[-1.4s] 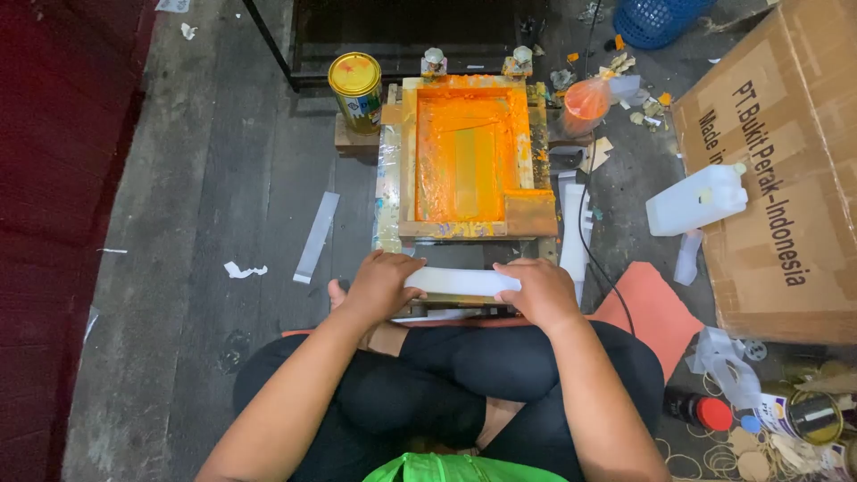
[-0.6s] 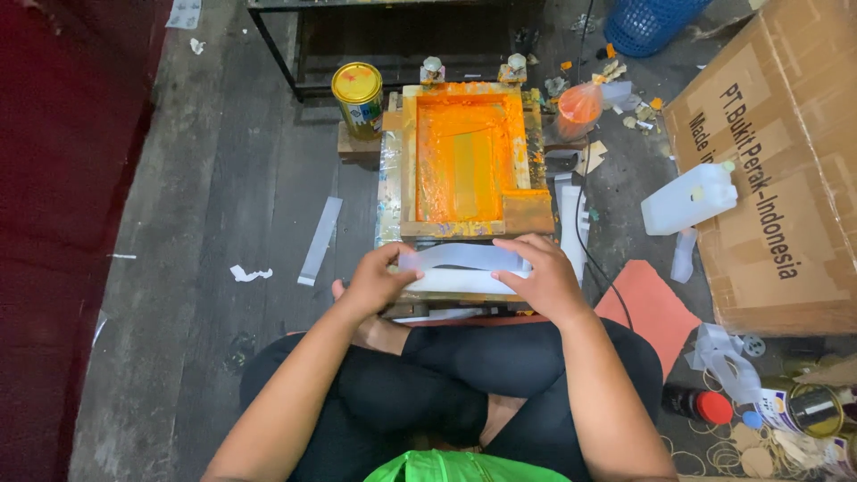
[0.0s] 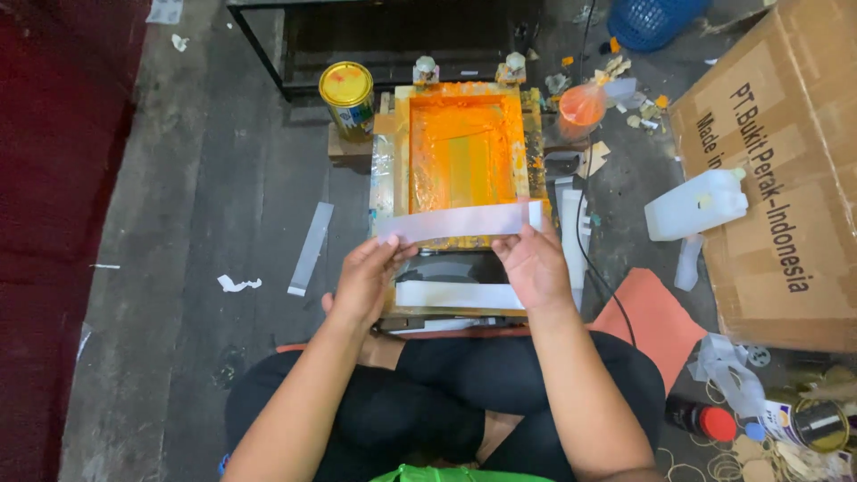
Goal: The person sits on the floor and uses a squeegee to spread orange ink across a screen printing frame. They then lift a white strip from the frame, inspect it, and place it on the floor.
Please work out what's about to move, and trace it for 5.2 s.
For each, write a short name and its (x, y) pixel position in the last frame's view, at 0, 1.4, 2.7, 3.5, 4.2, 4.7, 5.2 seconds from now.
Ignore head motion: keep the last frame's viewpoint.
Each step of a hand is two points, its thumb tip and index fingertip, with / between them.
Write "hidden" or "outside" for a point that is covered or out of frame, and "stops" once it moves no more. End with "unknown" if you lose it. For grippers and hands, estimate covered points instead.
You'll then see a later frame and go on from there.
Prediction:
translucent white plastic strip: (459, 222) (500, 257) (437, 238) (413, 243) (396, 264) (403, 257) (420, 244)
left hand: (396, 240)/(405, 235) (447, 263)/(453, 260) (372, 240)/(378, 242) (399, 249)/(412, 222) (446, 264)/(452, 254) (426, 251)/(429, 252) (401, 236)/(430, 245)
right hand: (527, 225)/(526, 206) (459, 256)/(451, 244) (483, 239)/(478, 225) (472, 245)/(465, 232) (452, 258)/(442, 246) (462, 251)/(453, 240) (481, 241)/(473, 229)

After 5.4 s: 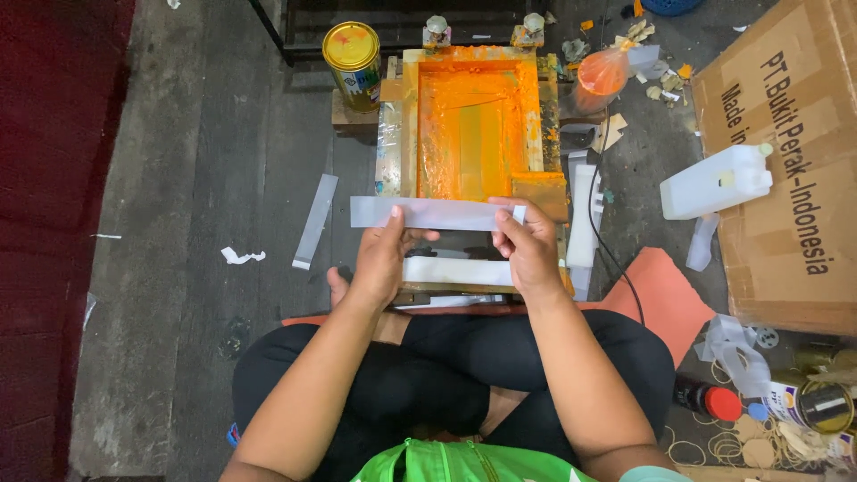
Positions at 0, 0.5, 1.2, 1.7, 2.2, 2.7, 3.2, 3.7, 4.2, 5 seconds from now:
translucent white plastic strip: (437, 214) (447, 206) (443, 206) (426, 212) (405, 240) (414, 220) (452, 186) (454, 203) (453, 247) (465, 204)
orange-inked wooden screen printing frame: (471, 133) (471, 133) (471, 133) (471, 133) (471, 133) (471, 133) (471, 133) (471, 133) (474, 133) (484, 81)
wooden squeegee: (540, 195) (540, 195) (540, 195) (540, 195) (540, 195) (540, 195) (540, 195) (540, 195) (540, 195) (579, 99)
left hand: (397, 207)/(429, 222) (373, 197)/(397, 204) (373, 196)/(393, 202) (361, 186)/(371, 192) (366, 187)/(376, 192) (394, 200)/(404, 192) (441, 235)/(444, 211) (436, 246)/(443, 225) (423, 270)/(435, 264) (452, 228)/(453, 207)
right hand: (500, 212)/(493, 198) (511, 207)/(504, 193) (505, 208)/(499, 194) (480, 231)/(485, 230) (444, 293)/(441, 293) (428, 282)/(426, 276) (445, 253)/(448, 249) (506, 223)/(504, 169) (506, 226)/(501, 184) (528, 140)/(524, 120)

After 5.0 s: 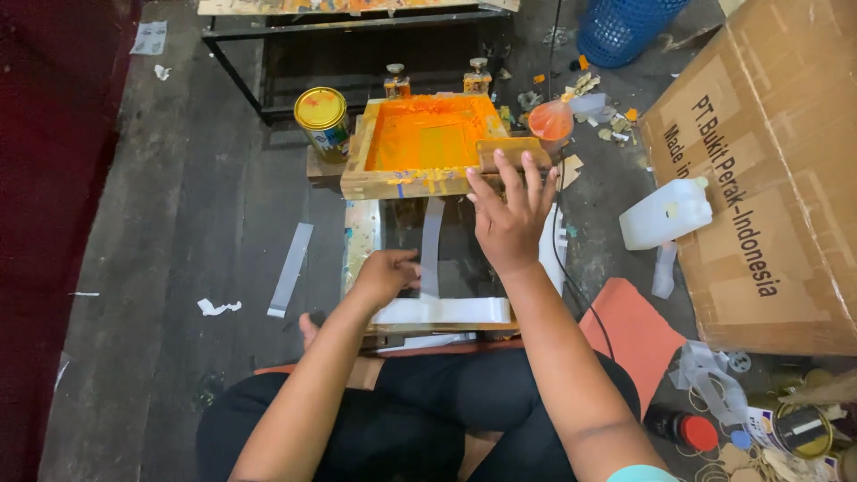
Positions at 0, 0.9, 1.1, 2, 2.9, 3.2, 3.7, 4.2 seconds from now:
orange-inked wooden screen printing frame: (427, 142) (427, 146) (426, 147) (426, 149) (430, 181) (426, 186) (427, 177) (424, 183)
wooden squeegee: (513, 154) (512, 164) (512, 165) (510, 169) (496, 232) (494, 238) (464, 193) (445, 210)
left hand: (418, 272)/(419, 253) (456, 290)/(437, 262) (457, 291)/(439, 261) (457, 293)/(439, 267) (383, 256)/(371, 232) (396, 273)/(386, 251) (397, 263)/(384, 238) (397, 267)/(384, 241)
right hand: (475, 190)/(468, 173) (474, 201)/(470, 187) (474, 201)/(470, 186) (472, 204)/(468, 191) (470, 261)/(467, 212) (466, 272)/(474, 206) (457, 202)/(442, 190) (436, 220)/(430, 211)

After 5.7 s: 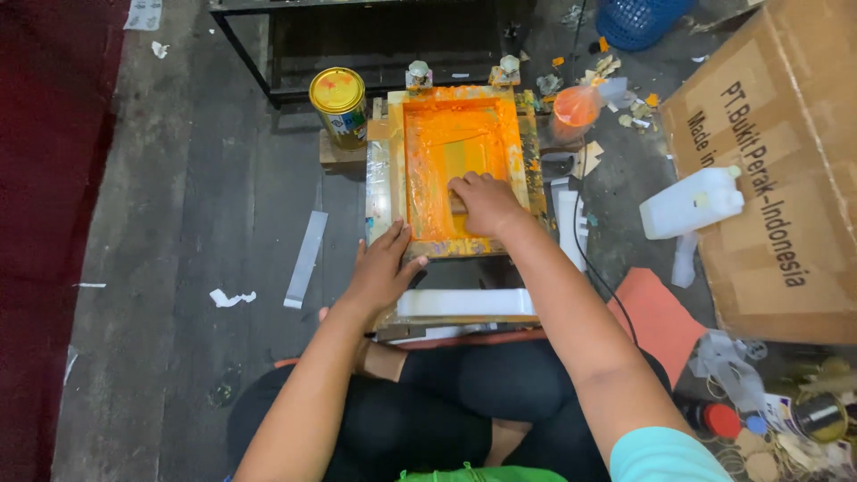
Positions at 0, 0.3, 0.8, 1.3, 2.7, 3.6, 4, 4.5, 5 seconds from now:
wooden squeegee: (474, 202) (482, 230) (484, 237) (481, 187) (469, 191) (476, 229) (468, 177) (474, 232) (474, 234)
left hand: (425, 258)/(409, 228) (423, 275)/(409, 247) (430, 268)/(413, 241) (433, 260)/(413, 226) (427, 251)/(407, 221) (429, 264)/(411, 234) (424, 249)/(408, 221) (422, 266)/(407, 237) (426, 270)/(411, 240)
right hand: (479, 219)/(454, 192) (485, 249)/(459, 229) (479, 251)/(460, 225) (480, 199)/(458, 176) (460, 202)/(445, 183) (468, 246)/(454, 231) (458, 191)/(450, 179) (467, 249)/(453, 231) (469, 251)/(453, 238)

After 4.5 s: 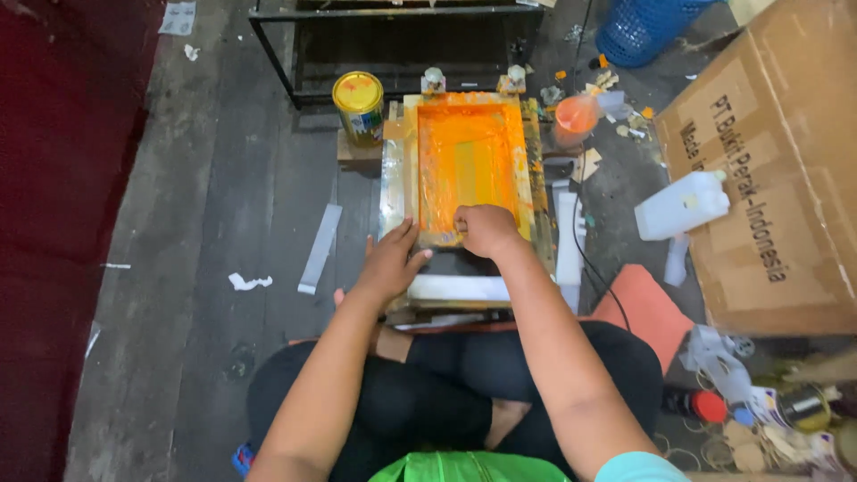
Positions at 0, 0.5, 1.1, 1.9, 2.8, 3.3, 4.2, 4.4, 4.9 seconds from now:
wooden squeegee: (479, 225) (479, 227) (474, 182) (484, 231) (480, 203) (483, 235) (475, 188) (478, 202) (485, 232)
left hand: (431, 251)/(417, 226) (435, 255)/(421, 229) (438, 242)/(420, 215) (432, 265)/(418, 237) (430, 244)/(417, 216) (444, 275)/(430, 244) (430, 240)/(411, 205) (429, 244)/(412, 210) (459, 283)/(445, 248)
right hand: (473, 240)/(459, 224) (474, 241)/(459, 230) (464, 192)/(456, 181) (476, 246)/(461, 223) (471, 216)/(459, 202) (473, 255)/(459, 224) (467, 201)/(454, 172) (472, 219)/(456, 191) (477, 247)/(461, 226)

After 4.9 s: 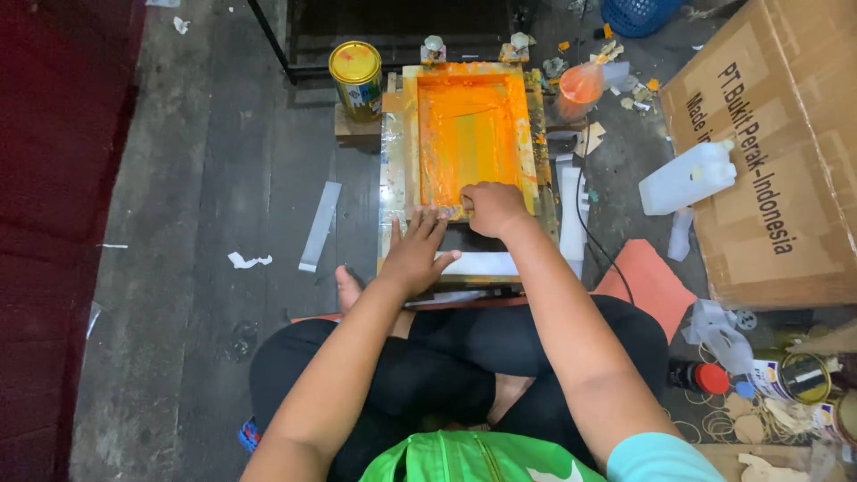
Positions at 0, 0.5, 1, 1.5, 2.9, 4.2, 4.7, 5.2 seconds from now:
wooden squeegee: (487, 202) (486, 179) (474, 150) (482, 200) (477, 171) (478, 161) (511, 207) (531, 195)
left hand: (461, 252)/(447, 218) (452, 228)/(437, 198) (441, 215)/(421, 180) (438, 225)/(420, 190) (439, 223)/(419, 184) (439, 212)/(418, 178) (437, 227)/(418, 195) (441, 226)/(422, 193)
right hand: (479, 216)/(463, 196) (481, 188)/(469, 188) (467, 162)/(457, 144) (475, 213)/(461, 196) (475, 185)/(456, 166) (469, 179)/(456, 152) (510, 218)/(483, 196) (527, 212)/(503, 185)

